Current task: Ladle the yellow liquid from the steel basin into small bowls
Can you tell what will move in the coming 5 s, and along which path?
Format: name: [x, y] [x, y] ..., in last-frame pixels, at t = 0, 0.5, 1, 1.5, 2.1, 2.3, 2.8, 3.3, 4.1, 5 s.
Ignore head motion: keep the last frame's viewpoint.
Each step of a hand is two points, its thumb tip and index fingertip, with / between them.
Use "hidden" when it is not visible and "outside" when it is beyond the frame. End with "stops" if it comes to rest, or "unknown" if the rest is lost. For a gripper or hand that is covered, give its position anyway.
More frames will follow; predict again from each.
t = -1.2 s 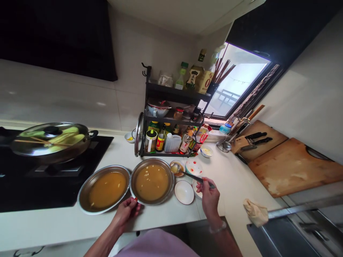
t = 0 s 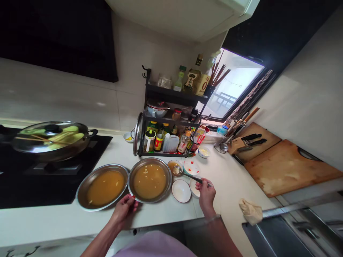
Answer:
small steel ladle with dark handle: [189, 176] [183, 177] [185, 174] [188, 176] [184, 177] [180, 180] [188, 174] [189, 175] [180, 175] [189, 171]
right hand: [203, 177]/[202, 178] [199, 179]/[197, 178] [194, 185]/[190, 181] [201, 177]/[199, 178] [201, 180]/[198, 179] [193, 187]/[189, 184] [193, 180]/[191, 178] [203, 176]/[202, 178] [192, 185]/[188, 182] [198, 177]/[195, 174]

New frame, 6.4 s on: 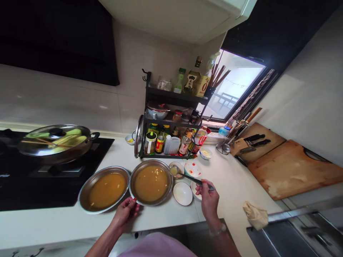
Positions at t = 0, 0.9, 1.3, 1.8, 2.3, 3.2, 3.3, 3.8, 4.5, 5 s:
right hand: [204, 181]/[202, 180] [196, 183]/[193, 180] [203, 178]/[202, 179] [205, 179]/[203, 179] [191, 192]/[187, 187] [206, 178]/[205, 179] [207, 178]/[206, 179] [198, 182]/[196, 181] [195, 182]/[193, 179] [202, 177]/[200, 179]

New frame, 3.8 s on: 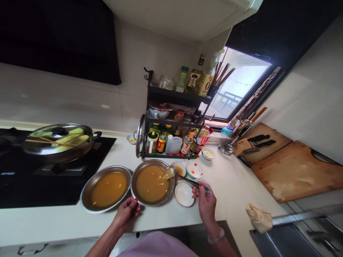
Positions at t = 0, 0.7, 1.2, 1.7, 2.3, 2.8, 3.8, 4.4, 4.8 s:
small steel ladle with dark handle: [184, 179] [191, 178] [192, 177] [193, 177] [185, 178] [190, 179] [191, 176] [185, 176] [188, 179]
right hand: [201, 184]/[198, 182] [198, 183]/[195, 180] [204, 179]/[203, 180] [209, 180]/[207, 180] [194, 192]/[190, 187] [200, 180]/[198, 179] [206, 179]/[204, 179] [194, 189]/[191, 184] [196, 180]/[194, 179]

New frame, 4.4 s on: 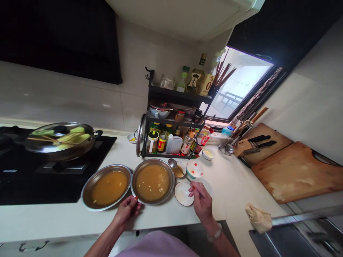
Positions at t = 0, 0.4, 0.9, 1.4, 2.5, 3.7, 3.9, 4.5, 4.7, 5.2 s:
small steel ladle with dark handle: [184, 176] [188, 178] [193, 176] [190, 176] [190, 178] [185, 178] [183, 180] [188, 178] [190, 178] [193, 177]
right hand: [194, 188]/[190, 183] [195, 180]/[194, 178] [206, 178]/[205, 179] [204, 180]/[201, 179] [200, 178]/[198, 178] [198, 183]/[195, 181] [192, 191]/[187, 186] [198, 179]/[197, 179] [201, 178]/[200, 179] [207, 179]/[206, 180]

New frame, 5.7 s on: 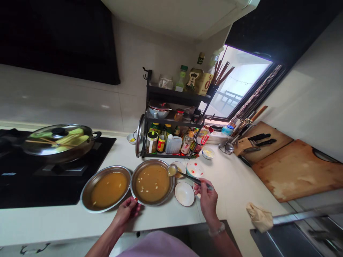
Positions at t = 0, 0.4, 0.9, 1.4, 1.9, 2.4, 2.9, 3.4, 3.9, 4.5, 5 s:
right hand: [203, 180]/[200, 179] [195, 186]/[191, 182] [198, 179]/[197, 179] [206, 178]/[204, 179] [206, 178]/[204, 178] [196, 187]/[192, 182] [197, 179]/[195, 179] [204, 178]/[203, 179] [201, 181]/[199, 180] [196, 181]/[194, 178] [200, 178]/[198, 179]

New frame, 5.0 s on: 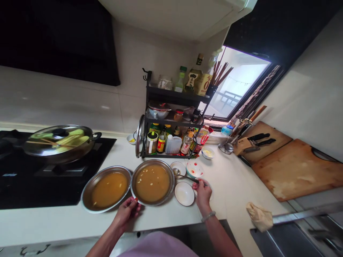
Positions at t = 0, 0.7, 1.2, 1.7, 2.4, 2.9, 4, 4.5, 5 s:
left hand: [140, 198]/[135, 202] [140, 198]/[135, 203] [141, 198]/[135, 203] [141, 198]/[135, 203] [141, 198]/[135, 203] [140, 198]/[135, 204] [175, 164]/[174, 160] [174, 163]/[174, 165] [173, 163]/[172, 164]
right hand: [200, 178]/[198, 179] [202, 178]/[200, 178] [197, 185]/[194, 181] [195, 181]/[193, 180] [206, 178]/[205, 178] [194, 186]/[190, 183] [196, 185]/[191, 179] [197, 186]/[191, 181] [203, 178]/[200, 179]

